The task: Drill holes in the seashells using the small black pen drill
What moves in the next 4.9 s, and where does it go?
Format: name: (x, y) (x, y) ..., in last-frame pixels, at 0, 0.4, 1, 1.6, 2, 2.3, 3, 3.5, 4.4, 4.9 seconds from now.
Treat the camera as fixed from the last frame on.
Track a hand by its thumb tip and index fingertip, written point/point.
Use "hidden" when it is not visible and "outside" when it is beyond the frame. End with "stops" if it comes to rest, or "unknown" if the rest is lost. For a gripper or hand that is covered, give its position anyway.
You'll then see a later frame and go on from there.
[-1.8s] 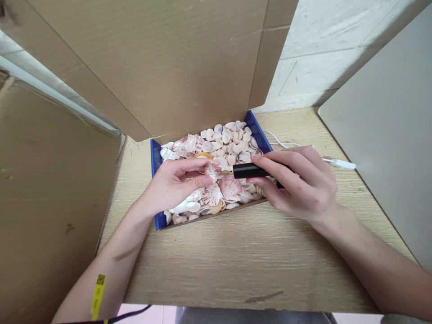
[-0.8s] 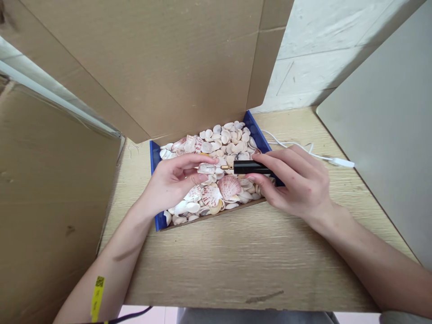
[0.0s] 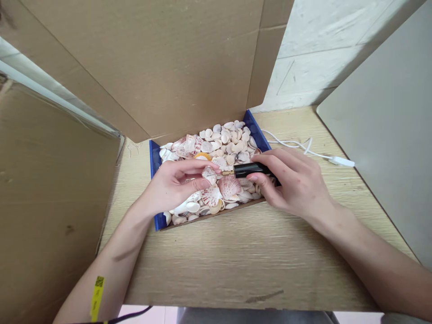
black pen drill with white cord: (255, 168) (253, 170) (254, 173) (254, 172) (252, 171) (246, 180) (247, 177) (245, 178) (247, 176) (247, 174)
left hand: (214, 182)/(221, 172) (214, 182)/(218, 171) (215, 186)/(219, 173) (215, 191)/(223, 177) (213, 184)/(219, 170) (217, 191)/(224, 173) (216, 191)/(223, 169) (214, 190)/(219, 168) (216, 185)/(220, 175) (215, 178)/(214, 164)
right hand: (249, 175)/(253, 163) (252, 175)/(251, 164) (249, 179)/(252, 167) (255, 175)/(252, 162) (247, 181)/(250, 162) (241, 189)/(244, 171) (243, 185)/(243, 167) (240, 187)/(239, 162) (249, 179)/(245, 170) (244, 183)/(243, 165)

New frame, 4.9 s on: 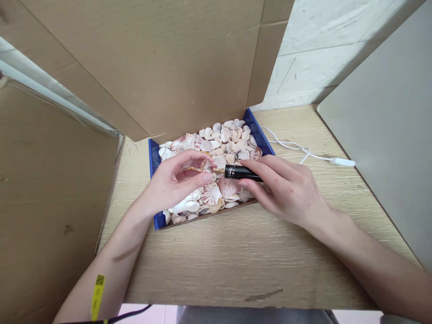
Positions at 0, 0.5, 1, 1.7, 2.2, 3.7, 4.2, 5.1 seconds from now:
black pen drill with white cord: (247, 173) (250, 169) (251, 169) (251, 169) (253, 164) (253, 167) stops
left hand: (214, 177)/(213, 163) (210, 170)/(209, 156) (210, 168)/(213, 157) (210, 170)/(216, 157) (212, 177)/(218, 162) (212, 175)/(217, 161) (212, 175)/(217, 161) (213, 182)/(219, 172)
right hand: (244, 182)/(243, 164) (247, 178)/(247, 162) (247, 178)/(248, 162) (247, 177)/(248, 161) (257, 168)/(250, 157) (252, 175)/(249, 160) (252, 174)/(247, 160) (249, 177)/(251, 160)

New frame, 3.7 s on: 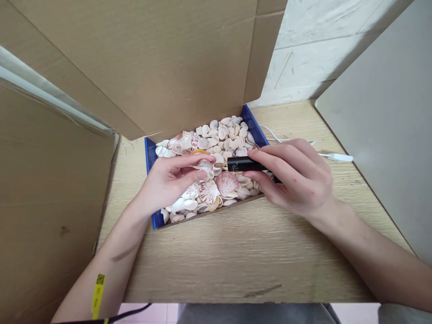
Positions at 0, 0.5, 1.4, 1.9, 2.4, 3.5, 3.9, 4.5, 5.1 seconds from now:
black pen drill with white cord: (250, 164) (250, 163) (251, 165) (251, 168) (250, 168) (249, 170) (250, 171) (242, 176) (254, 163)
left hand: (209, 173)/(214, 159) (209, 173)/(214, 159) (210, 180)/(217, 170) (212, 183)/(219, 173) (213, 182)/(218, 172) (213, 182)/(215, 178) (213, 181)/(218, 169) (215, 184)/(220, 166) (209, 173)/(212, 158)
right hand: (249, 172)/(246, 157) (249, 171)/(244, 157) (246, 174)/(248, 157) (243, 175)/(247, 160) (251, 173)/(250, 162) (249, 177)/(247, 163) (242, 179)/(248, 163) (234, 188)/(237, 169) (247, 172)/(250, 156)

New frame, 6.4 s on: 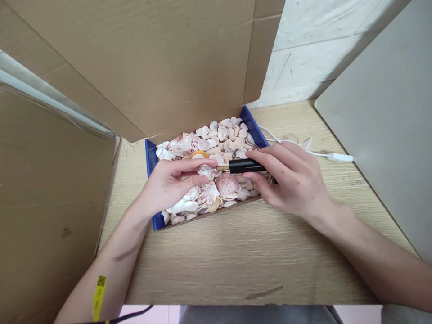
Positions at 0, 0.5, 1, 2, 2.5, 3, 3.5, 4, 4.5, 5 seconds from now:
black pen drill with white cord: (251, 166) (250, 166) (244, 173) (252, 162) (251, 162) (251, 164) (252, 167) (254, 173) (249, 165) (248, 166)
left hand: (210, 179)/(216, 163) (213, 187)/(219, 171) (214, 184)/(218, 168) (209, 174)/(214, 159) (209, 174)/(215, 161) (210, 178)/(216, 164) (212, 185)/(220, 172) (213, 189)/(220, 177) (208, 179)/(210, 162) (207, 174)/(208, 159)
right hand: (246, 174)/(246, 157) (248, 173)/(248, 156) (242, 182)/(239, 161) (249, 169)/(245, 154) (248, 170)/(247, 154) (254, 165)/(247, 147) (254, 165)/(252, 152) (269, 165)/(256, 158) (243, 175)/(251, 159) (253, 170)/(247, 162)

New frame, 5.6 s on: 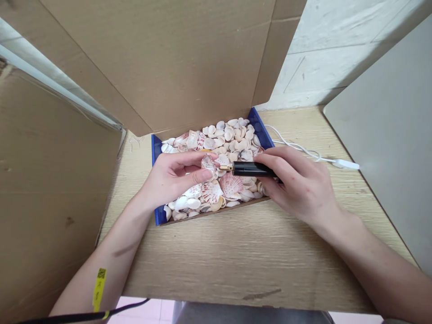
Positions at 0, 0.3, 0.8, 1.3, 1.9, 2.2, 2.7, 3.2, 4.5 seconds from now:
small pink-and-white seashell: (209, 165) (210, 166) (210, 168) (208, 164) (207, 165) (208, 165) (209, 165) (210, 167) (211, 175)
left hand: (214, 174)/(218, 158) (215, 176)/(219, 160) (215, 176)/(221, 164) (211, 170)/(219, 158) (212, 171)/(218, 157) (213, 171)/(216, 154) (213, 171)/(218, 154) (215, 174)/(220, 163) (216, 185)/(215, 185)
right hand: (266, 168)/(253, 160) (272, 166)/(256, 154) (264, 165)/(255, 154) (254, 174)/(256, 156) (256, 173)/(257, 154) (253, 173)/(253, 154) (253, 171)/(252, 154) (254, 172)/(252, 156) (256, 177)/(258, 160)

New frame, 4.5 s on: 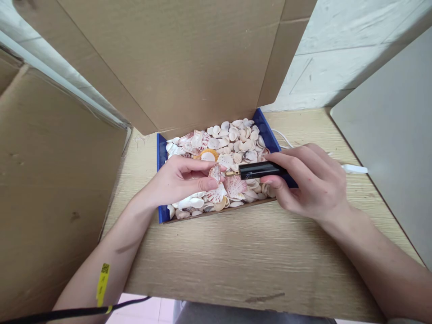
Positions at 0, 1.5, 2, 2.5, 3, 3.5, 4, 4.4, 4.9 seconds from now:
black pen drill with white cord: (263, 169) (264, 164) (263, 167) (259, 173) (258, 169) (255, 178) (251, 177) (252, 175) (250, 172)
left hand: (221, 184)/(220, 184) (219, 177)/(226, 169) (222, 184)/(227, 181) (222, 180)/(226, 178) (222, 188)/(221, 182) (222, 187)/(223, 172) (222, 189)/(227, 172) (223, 189)/(229, 166) (222, 187)/(228, 164)
right hand: (262, 176)/(264, 160) (265, 171)/(268, 153) (261, 172)/(266, 158) (257, 181)/(261, 164) (255, 178)/(261, 156) (249, 186)/(258, 176) (247, 187)/(253, 170) (249, 185)/(255, 167) (247, 182)/(250, 161)

